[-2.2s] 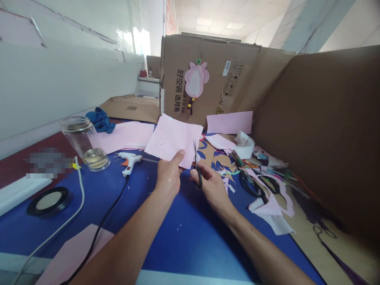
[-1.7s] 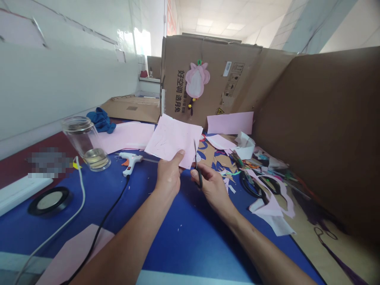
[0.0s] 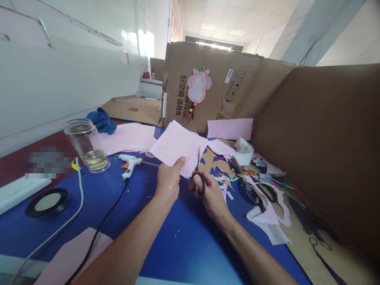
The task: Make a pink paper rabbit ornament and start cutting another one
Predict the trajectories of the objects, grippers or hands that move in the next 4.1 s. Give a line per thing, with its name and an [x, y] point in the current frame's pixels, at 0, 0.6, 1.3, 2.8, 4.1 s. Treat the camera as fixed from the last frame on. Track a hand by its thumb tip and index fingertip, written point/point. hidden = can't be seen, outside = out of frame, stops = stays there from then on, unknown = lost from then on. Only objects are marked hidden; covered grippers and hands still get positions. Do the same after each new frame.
right hand: [193, 175]/[192, 177] [193, 174]/[192, 180] [194, 167]/[193, 173] [194, 167]/[193, 174] [196, 167]/[192, 170]

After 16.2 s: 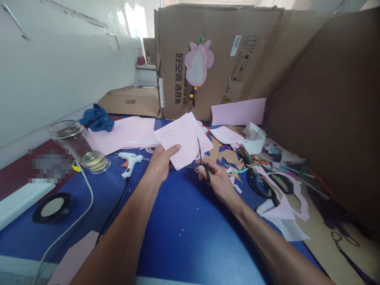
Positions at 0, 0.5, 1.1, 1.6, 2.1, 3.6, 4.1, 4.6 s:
stack of pink paper squares: [183, 140] [187, 143] [190, 144] [194, 145] [197, 146] [197, 146] [195, 145] [192, 142]
black-handled scissors: [202, 161] [205, 161] [209, 164] [212, 168] [214, 173] [213, 177] [214, 174] [214, 165]
left hand: [182, 146]/[179, 140] [188, 150]/[185, 144] [190, 151]/[190, 149] [194, 151]/[194, 150] [201, 153]/[203, 161] [202, 155]/[203, 161] [199, 153]/[200, 159] [195, 150]/[195, 157]
right hand: [197, 166]/[194, 164] [200, 164]/[196, 163] [202, 163]/[196, 161] [203, 164]/[198, 160] [203, 167]/[202, 164] [204, 164]/[203, 161] [204, 162]/[201, 159] [206, 160]/[200, 160]

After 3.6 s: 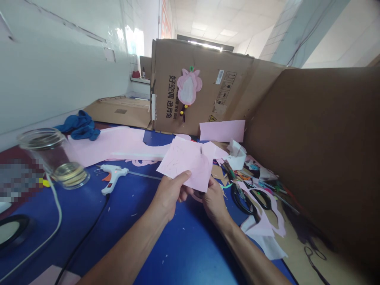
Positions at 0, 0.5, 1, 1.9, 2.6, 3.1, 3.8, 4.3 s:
stack of pink paper squares: [186, 162] [184, 161] [182, 157] [180, 157] [179, 156] stops
black-handled scissors: [201, 194] [202, 191] [202, 182] [201, 176] stops
left hand: [190, 172]/[191, 177] [188, 170]/[189, 175] [184, 166]/[184, 173] [182, 165]/[181, 172] [180, 164]/[180, 170] [181, 163]/[181, 163] [179, 159]/[175, 155] [180, 160]/[176, 155]
right hand: [193, 181]/[191, 177] [193, 178]/[189, 175] [194, 177]/[189, 175] [195, 176]/[189, 176] [195, 176]/[193, 182] [195, 177]/[193, 182] [194, 180]/[192, 186] [194, 179]/[192, 187]

